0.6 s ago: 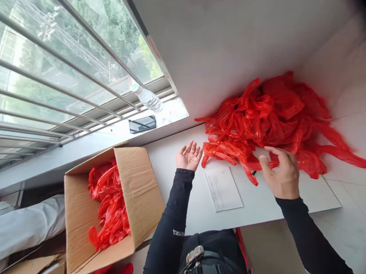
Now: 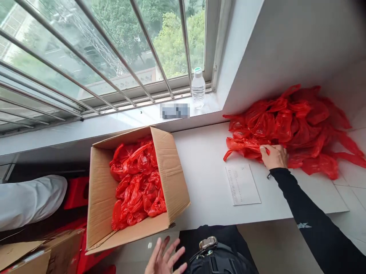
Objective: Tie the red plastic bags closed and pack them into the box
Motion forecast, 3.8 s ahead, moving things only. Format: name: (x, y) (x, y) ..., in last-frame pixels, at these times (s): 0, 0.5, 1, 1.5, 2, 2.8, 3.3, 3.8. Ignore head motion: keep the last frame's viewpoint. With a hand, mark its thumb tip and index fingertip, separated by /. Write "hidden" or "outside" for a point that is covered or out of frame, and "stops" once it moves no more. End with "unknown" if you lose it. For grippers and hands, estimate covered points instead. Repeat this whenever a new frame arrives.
single knotted red plastic bag: (247, 147) (247, 162) (242, 168) (256, 136) (268, 139) (223, 237) (267, 230) (252, 195)
left hand: (166, 236)/(171, 234) (150, 230)/(148, 226) (147, 231)/(145, 225) (149, 227)/(146, 220) (143, 222)/(141, 218) (195, 216)/(207, 215) (253, 222)/(248, 207) (235, 191)/(235, 187)
right hand: (263, 148)/(261, 147) (289, 164)/(286, 162) (276, 156)/(275, 157) (291, 127)/(289, 127) (311, 128)/(309, 125) (290, 239)/(274, 228) (289, 231)/(268, 212) (266, 193)/(263, 193)

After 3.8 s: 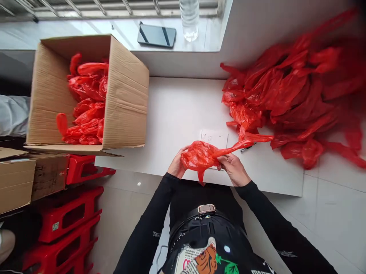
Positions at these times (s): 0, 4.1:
single knotted red plastic bag: (201, 156) (186, 186)
left hand: (189, 150)/(193, 147) (162, 160)/(168, 156)
right hand: (216, 157)/(215, 158) (202, 213)/(194, 210)

